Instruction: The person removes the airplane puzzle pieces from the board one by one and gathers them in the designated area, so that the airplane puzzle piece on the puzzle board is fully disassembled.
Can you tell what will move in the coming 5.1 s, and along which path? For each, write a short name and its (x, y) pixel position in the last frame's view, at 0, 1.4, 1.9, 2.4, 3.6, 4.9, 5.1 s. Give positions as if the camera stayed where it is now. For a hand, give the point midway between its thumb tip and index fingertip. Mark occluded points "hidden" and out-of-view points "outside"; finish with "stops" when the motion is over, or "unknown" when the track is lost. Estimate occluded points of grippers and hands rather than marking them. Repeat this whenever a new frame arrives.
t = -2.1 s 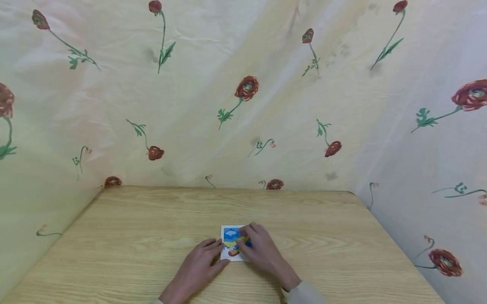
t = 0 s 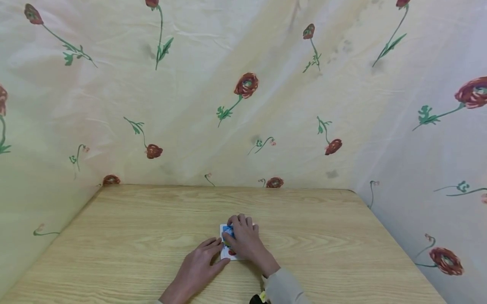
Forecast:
blue sky corner puzzle piece: (228, 231) (236, 228) (262, 225) (274, 227) stops
right hand: (233, 230) (244, 225) (270, 224) (281, 225) (283, 227) (249, 230) (247, 230)

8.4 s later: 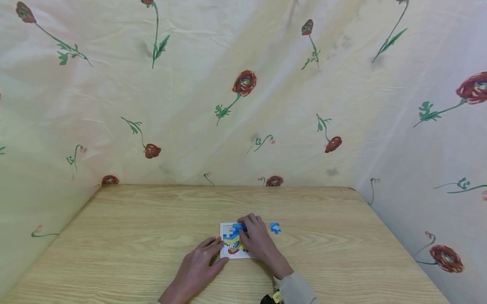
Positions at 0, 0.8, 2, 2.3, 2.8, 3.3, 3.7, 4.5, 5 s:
blue sky edge puzzle piece: (238, 226) (238, 227) (249, 225) (258, 225) (272, 226) (284, 227) (290, 227) stops
right hand: (246, 227) (246, 227) (260, 225) (269, 224) (283, 224) (295, 225) (301, 226) stops

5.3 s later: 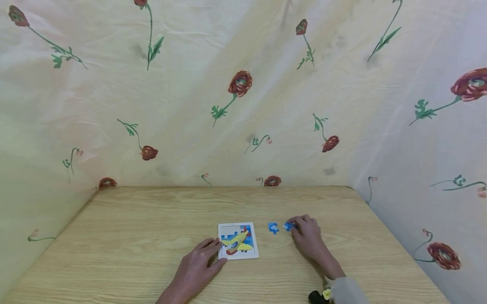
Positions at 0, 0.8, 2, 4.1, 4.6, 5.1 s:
puzzle piece with red airplane tail: (247, 230) (247, 230) (247, 230) (246, 226) (255, 225) (268, 224)
right hand: (298, 227) (297, 224) (257, 230) (254, 224) (263, 222) (277, 222)

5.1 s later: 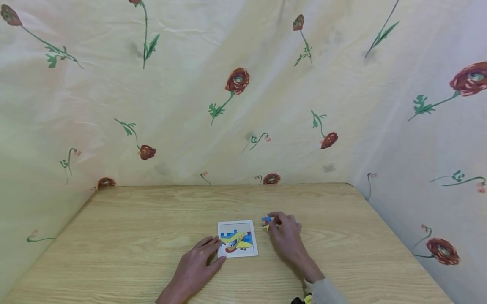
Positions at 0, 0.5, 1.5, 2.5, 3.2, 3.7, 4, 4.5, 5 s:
puzzle piece with red airplane tail: (267, 222) (281, 223) (308, 224) stops
right hand: (276, 220) (290, 219) (317, 220) (316, 222) (313, 219) (286, 222) (270, 225) (246, 233) (236, 238)

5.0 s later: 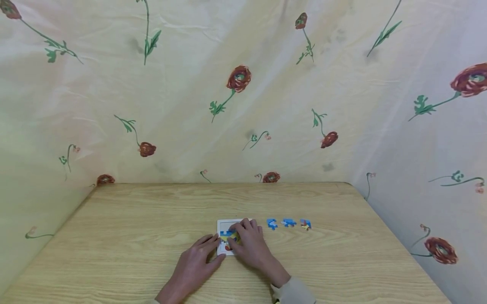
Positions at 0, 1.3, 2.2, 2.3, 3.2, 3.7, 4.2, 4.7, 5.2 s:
blue puzzle piece with yellow wing: (225, 236) (225, 236) (225, 235) (225, 235) (225, 234) (226, 232) (236, 231) (253, 232) (265, 234)
right hand: (236, 236) (235, 236) (235, 233) (235, 233) (234, 233) (236, 229) (246, 227) (264, 229) (276, 232)

